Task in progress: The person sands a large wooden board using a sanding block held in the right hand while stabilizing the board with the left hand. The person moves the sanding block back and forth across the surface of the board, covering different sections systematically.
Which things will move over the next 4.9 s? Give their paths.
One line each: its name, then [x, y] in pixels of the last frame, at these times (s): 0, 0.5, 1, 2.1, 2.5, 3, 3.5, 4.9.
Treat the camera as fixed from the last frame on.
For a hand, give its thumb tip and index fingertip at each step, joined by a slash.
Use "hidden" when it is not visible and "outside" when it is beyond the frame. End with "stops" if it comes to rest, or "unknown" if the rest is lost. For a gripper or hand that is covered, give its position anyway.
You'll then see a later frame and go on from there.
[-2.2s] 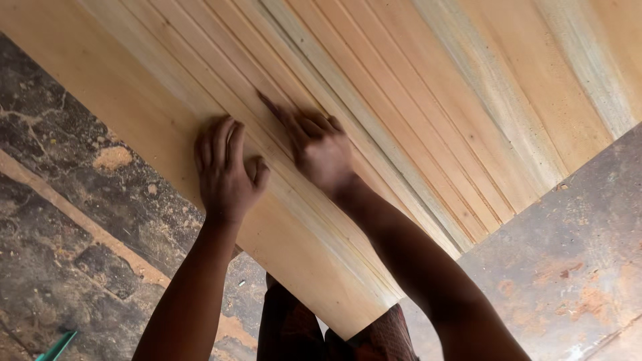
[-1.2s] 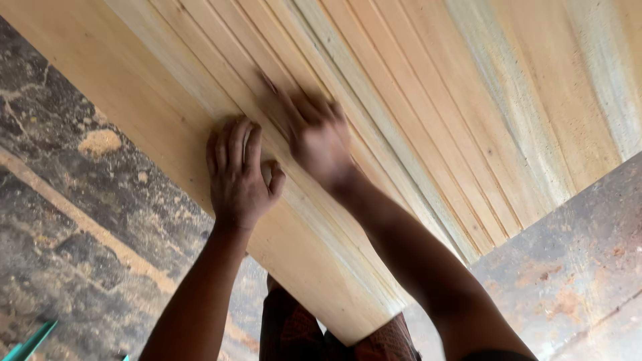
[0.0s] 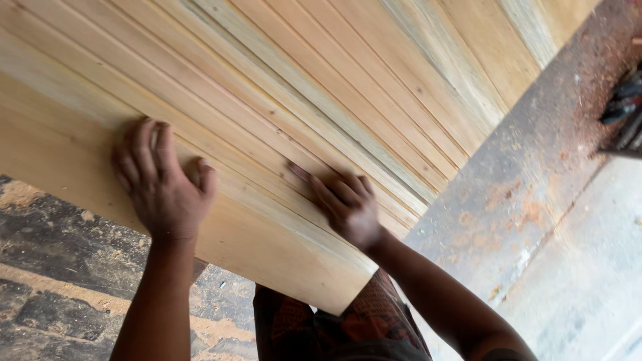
small folded piece of dark sandpaper: [301, 172] [408, 224] [333, 153] [137, 78] [143, 93] outside outside [208, 135]
left hand: [199, 157]/[161, 127] [197, 152]/[179, 118] [168, 156]/[147, 140] [88, 161]/[28, 133] [76, 165]/[17, 144] [17, 171]/outside [21, 175]/outside [128, 181]/[84, 153]
right hand: [319, 197]/[313, 177] [420, 242]/[420, 231] [352, 185]/[350, 158] [181, 106]/[154, 84] [171, 107]/[146, 90] outside outside [232, 157]/[213, 141]

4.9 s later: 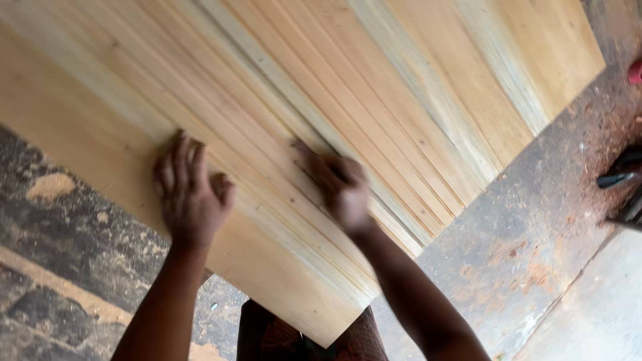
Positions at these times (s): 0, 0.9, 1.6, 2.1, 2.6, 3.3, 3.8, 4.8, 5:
small folded piece of dark sandpaper: [304, 150] [450, 290] [379, 268] [414, 274] [381, 237] outside [591, 344] [543, 291] [516, 271]
left hand: [222, 176]/[199, 145] [242, 188]/[232, 169] [304, 212]/[287, 182] [293, 210]/[278, 179] [301, 210]/[282, 183] [460, 290]/[466, 267] [547, 326]/[549, 301] [526, 309]/[517, 288] [526, 309]/[515, 288]
right hand: [316, 172]/[309, 155] [462, 306]/[463, 295] [391, 275]/[389, 265] [422, 277]/[421, 271] [394, 266]/[396, 245] outside [598, 359]/[599, 341] [552, 300]/[552, 292] [532, 288]/[532, 279]

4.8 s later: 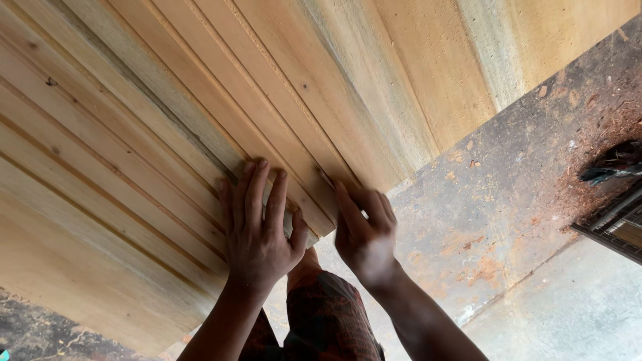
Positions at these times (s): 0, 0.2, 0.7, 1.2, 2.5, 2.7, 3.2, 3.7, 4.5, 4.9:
small folded piece of dark sandpaper: [329, 182] [295, 149] [333, 216] [313, 196] [100, 35] outside [144, 102] outside outside outside
left hand: [295, 208]/[279, 171] [292, 207]/[276, 172] [275, 194]/[255, 158] [267, 192]/[248, 154] outside outside outside outside outside outside
right hand: [344, 197]/[338, 182] [323, 179]/[315, 162] [348, 228]/[342, 218] [339, 216]/[326, 204] [134, 56]/[105, 29] outside [162, 118]/[147, 104] [61, 15]/outside outside outside

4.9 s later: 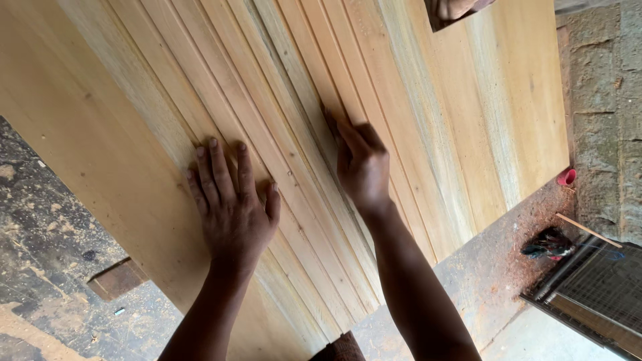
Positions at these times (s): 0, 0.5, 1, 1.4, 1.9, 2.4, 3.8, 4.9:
small folded piece of dark sandpaper: [330, 119] outside outside outside outside [293, 62] [386, 260] [376, 348]
left hand: [269, 181]/[237, 145] [273, 188]/[242, 150] [265, 183]/[228, 148] [257, 170]/[216, 138] [257, 166]/[216, 132] [259, 169]/[218, 129] [281, 244]/[242, 209] [290, 296]/[256, 268]
right hand: [344, 135]/[339, 122] [280, 19]/[274, 2] outside outside outside [300, 91]/[291, 63] [384, 268]/[385, 252] [382, 355]/[381, 349]

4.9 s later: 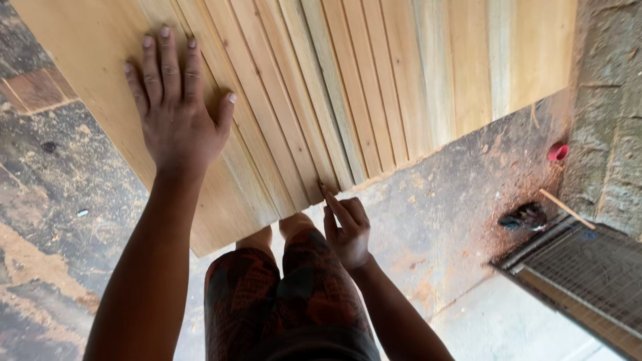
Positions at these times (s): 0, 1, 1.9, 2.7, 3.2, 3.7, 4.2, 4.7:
small folded piece of dark sandpaper: [325, 192] [316, 209] [308, 176] [297, 141] [282, 74] [272, 43] [305, 155] [336, 241]
left hand: [230, 94]/[190, 43] [272, 212]/[247, 183] [274, 210]/[250, 182] [279, 213]/[256, 183] [279, 210]/[256, 180] [279, 209]/[255, 179] [278, 209]/[254, 177] [282, 213]/[258, 183]
right hand: [331, 203]/[330, 190] [324, 218]/[322, 208] [308, 174]/[309, 170] [300, 149]/[297, 140] [291, 85]/[280, 75] [283, 52]/[271, 41] [308, 156]/[305, 148] [338, 240]/[339, 238]

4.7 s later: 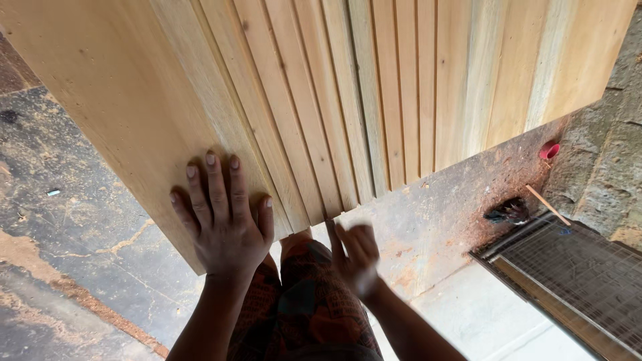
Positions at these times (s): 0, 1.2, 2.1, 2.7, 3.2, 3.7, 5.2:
small folded piece of dark sandpaper: [331, 229] [267, 142] [199, 6] outside outside outside outside
left hand: [267, 198]/[236, 161] [253, 194]/[219, 158] [246, 218]/[214, 172] [128, 84]/outside [40, 60]/[57, 10] outside outside
right hand: [334, 228]/[335, 226] [279, 161]/[278, 151] [207, 12]/outside outside outside outside outside

